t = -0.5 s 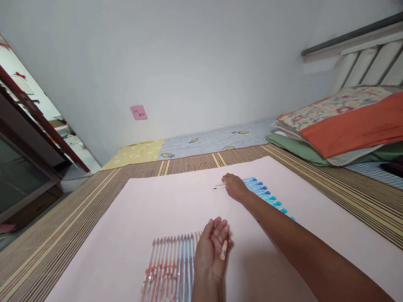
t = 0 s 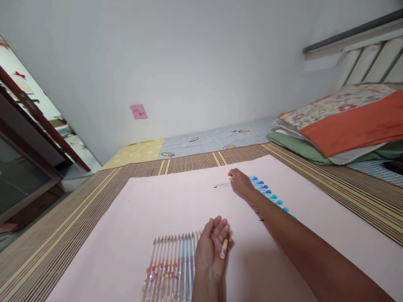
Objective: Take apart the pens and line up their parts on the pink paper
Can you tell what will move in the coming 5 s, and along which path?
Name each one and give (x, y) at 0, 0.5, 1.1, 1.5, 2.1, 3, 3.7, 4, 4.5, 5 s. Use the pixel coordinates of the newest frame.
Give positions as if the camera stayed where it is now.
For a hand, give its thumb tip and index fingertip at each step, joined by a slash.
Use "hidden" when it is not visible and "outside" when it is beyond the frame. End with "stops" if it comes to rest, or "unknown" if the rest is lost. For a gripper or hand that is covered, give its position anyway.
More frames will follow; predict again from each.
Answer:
peach pen body with brown top: (224, 247) (225, 248) (225, 248) (226, 249) (224, 239) (222, 197) (217, 207) (216, 207) (216, 207) (223, 187)
left hand: (214, 218)/(218, 219) (214, 218)/(218, 218) (214, 218)/(219, 219) (215, 218)/(220, 219) (210, 217)/(214, 217) (207, 215)/(210, 214) (216, 218)/(217, 215) stops
right hand: (233, 179)/(227, 176) (238, 182)/(235, 183) (229, 184)/(227, 183) (226, 183)/(223, 185) (231, 219)/(219, 219) (220, 194)/(219, 196) (213, 206)/(215, 207) (212, 208)/(216, 207) (212, 209)/(217, 206) (223, 188)/(222, 192)

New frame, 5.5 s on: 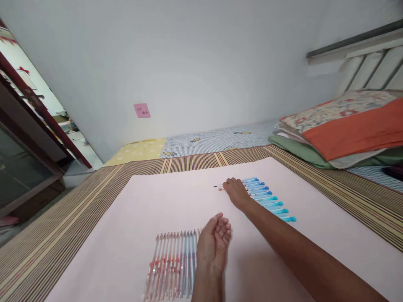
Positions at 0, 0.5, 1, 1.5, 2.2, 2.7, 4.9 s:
right hand: (226, 187)/(225, 189) (228, 185)/(227, 187) (229, 185)/(227, 187) (228, 184)/(226, 186) (230, 183)/(227, 183) (239, 181)/(234, 181) unknown

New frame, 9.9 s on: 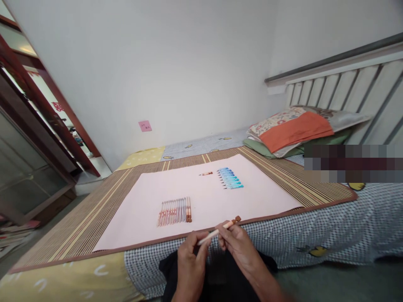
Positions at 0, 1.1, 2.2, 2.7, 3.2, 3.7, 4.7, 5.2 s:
peach pen body with brown top: (229, 225) (231, 224) (213, 176) (216, 175) (214, 178) (219, 175) (191, 191) (191, 191)
slim peach pen barrel: (208, 237) (210, 234) (193, 185) (196, 186) (184, 186) (194, 185) stops
white pen refill: hidden hidden (202, 181) (202, 181) (188, 180) (198, 179) stops
left hand: (210, 239)/(210, 237) (208, 234)/(208, 239) (198, 180)/(198, 182) (196, 184)/(197, 184) (184, 185)/(184, 184) (194, 186)/(194, 183) (192, 184)/(193, 187) (192, 183)/(193, 186)
right hand: (218, 225)/(220, 234) (219, 226)/(219, 232) (207, 171)/(204, 177) (213, 172)/(212, 175) (216, 176)/(217, 178) (218, 174)/(219, 174) (197, 186)/(197, 186) (224, 190)/(223, 193)

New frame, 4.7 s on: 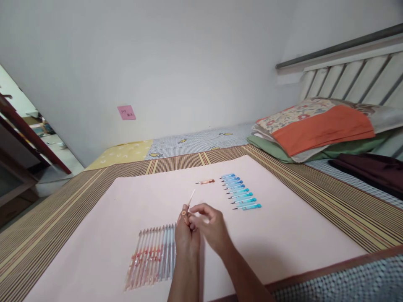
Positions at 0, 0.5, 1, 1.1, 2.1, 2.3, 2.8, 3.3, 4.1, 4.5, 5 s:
peach pen body with brown top: (185, 216) (185, 216) (191, 217) (193, 217) (195, 219) (197, 221) (201, 223) (199, 222) (200, 222) (203, 225) (192, 222)
slim peach pen barrel: (188, 206) (188, 205) (193, 206) (195, 206) (199, 205) (204, 206) (211, 206) (207, 205) (207, 205) (209, 206) (205, 191)
white pen refill: (191, 196) (192, 196) (197, 198) (199, 198) (204, 196) (210, 198) (218, 196) (227, 193) (218, 200) (214, 207) (208, 204)
left hand: (186, 204)/(188, 209) (187, 203)/(189, 208) (192, 204)/(192, 209) (193, 204)/(194, 211) (199, 203)/(198, 211) (204, 204)/(204, 210) (208, 205)/(210, 208) (205, 205)/(206, 207) (202, 203)/(206, 207) (204, 205)/(207, 212) (198, 207)/(200, 208)
right hand: (195, 213)/(195, 212) (233, 211)/(231, 216) (214, 206)/(212, 204) (208, 207)/(207, 207) (215, 197)/(213, 197) (216, 195)/(215, 194) (220, 193)/(219, 194) (236, 185)/(236, 190) (218, 195)/(221, 197) (214, 204)/(212, 199) (212, 191)/(211, 189)

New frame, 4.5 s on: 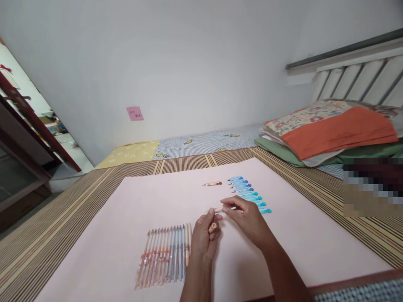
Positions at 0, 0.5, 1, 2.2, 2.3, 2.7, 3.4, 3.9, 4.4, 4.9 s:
peach pen body with brown top: (212, 227) (201, 224) (197, 223) (200, 223) stops
slim peach pen barrel: (218, 209) (214, 193) (212, 190) stops
white pen refill: (224, 210) (217, 207) (212, 206) (214, 207) (214, 207) (212, 207) (209, 205) (212, 190) stops
left hand: (213, 207)/(216, 215) (207, 209)/(209, 210) (202, 209)/(204, 209) (204, 209)/(206, 209) (204, 208)/(206, 209) (203, 209)/(204, 210) stops
right hand: (223, 207)/(221, 202) (221, 194)/(219, 192) (219, 190)/(216, 189) (220, 185)/(219, 187) (220, 185)/(219, 187) (214, 185)/(213, 188) (219, 201)/(219, 207) (219, 189)/(217, 192) (218, 187)/(218, 190) (217, 186)/(217, 189)

